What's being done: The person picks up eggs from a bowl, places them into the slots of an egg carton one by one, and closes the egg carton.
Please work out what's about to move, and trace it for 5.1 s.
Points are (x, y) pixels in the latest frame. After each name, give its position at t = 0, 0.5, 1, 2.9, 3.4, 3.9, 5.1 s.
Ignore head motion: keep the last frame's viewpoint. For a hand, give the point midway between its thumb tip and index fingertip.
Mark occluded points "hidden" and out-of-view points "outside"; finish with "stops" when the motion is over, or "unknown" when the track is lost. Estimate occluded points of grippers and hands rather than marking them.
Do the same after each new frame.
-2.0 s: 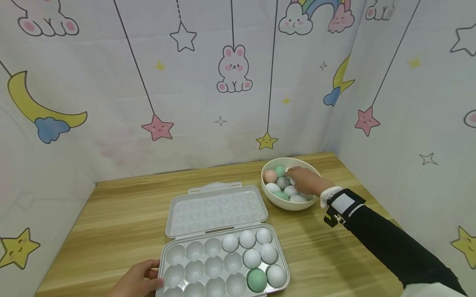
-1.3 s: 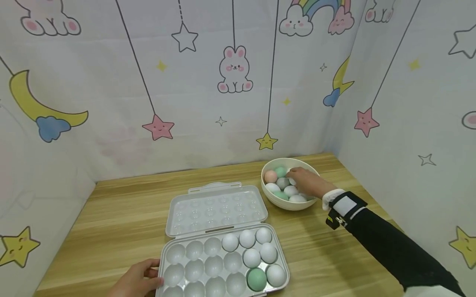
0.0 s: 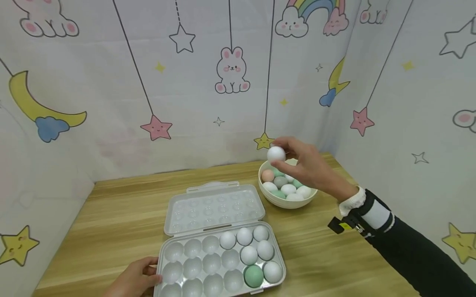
white egg: (276, 155) (264, 172) (249, 207) (234, 263) stops
right hand: (268, 156) (257, 174) (242, 207) (225, 264) (242, 215) (267, 170) (260, 168)

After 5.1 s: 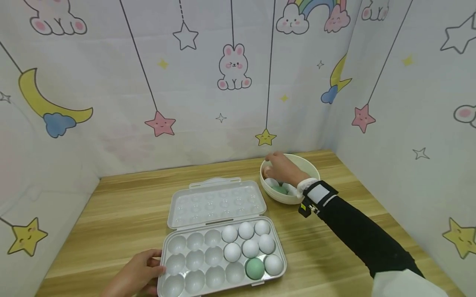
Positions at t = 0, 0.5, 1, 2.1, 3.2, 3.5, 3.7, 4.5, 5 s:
peach egg: (268, 172) (267, 172) (267, 172) (250, 186) (236, 258) (236, 265) (235, 268) stops
right hand: (261, 164) (259, 167) (259, 168) (242, 187) (231, 260) (231, 267) (230, 268) (229, 273) (228, 269)

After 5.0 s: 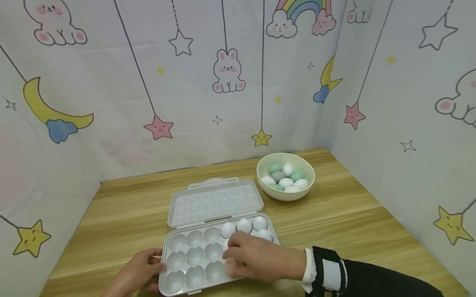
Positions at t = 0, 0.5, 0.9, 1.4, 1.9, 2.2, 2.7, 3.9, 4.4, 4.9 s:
white egg: (268, 181) (268, 181) (268, 181) (268, 181) (268, 181) (266, 180) (263, 179) (263, 172) (267, 153) (256, 147)
right hand: (225, 263) (248, 196) (267, 159) (270, 154) (261, 166) (258, 174) (258, 179) (255, 172) (261, 153) (250, 145)

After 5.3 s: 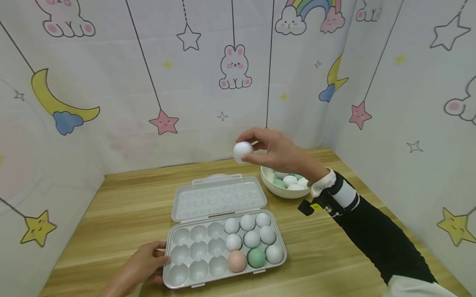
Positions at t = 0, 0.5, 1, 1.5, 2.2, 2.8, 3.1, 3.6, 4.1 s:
white egg: (242, 152) (222, 187) (216, 213) (214, 223) (214, 229) stops
right hand: (237, 152) (216, 187) (209, 214) (207, 224) (211, 228) (211, 224) (218, 206) (245, 167) (270, 149)

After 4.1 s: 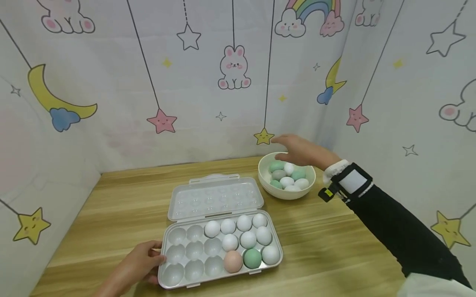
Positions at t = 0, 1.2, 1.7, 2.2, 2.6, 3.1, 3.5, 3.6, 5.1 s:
green egg: (277, 166) (272, 167) (271, 167) (268, 167) (269, 161) (263, 151) (246, 163) (241, 167) (213, 236)
right hand: (268, 150) (264, 167) (264, 170) (265, 167) (264, 162) (256, 149) (242, 159) (237, 164) (206, 233)

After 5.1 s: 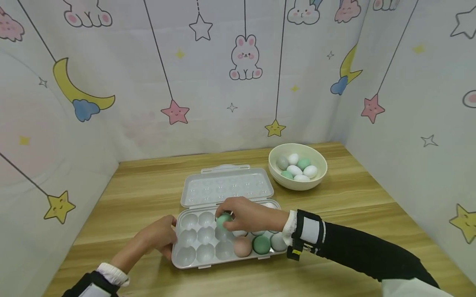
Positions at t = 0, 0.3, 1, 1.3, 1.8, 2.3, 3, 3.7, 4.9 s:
gray egg: (282, 163) (282, 163) (282, 163) (282, 163) (282, 163) (282, 163) (282, 163) (281, 163) (277, 152)
right hand: (217, 219) (215, 225) (216, 228) (217, 222) (238, 179) (272, 137) (277, 142) (273, 160) (269, 151)

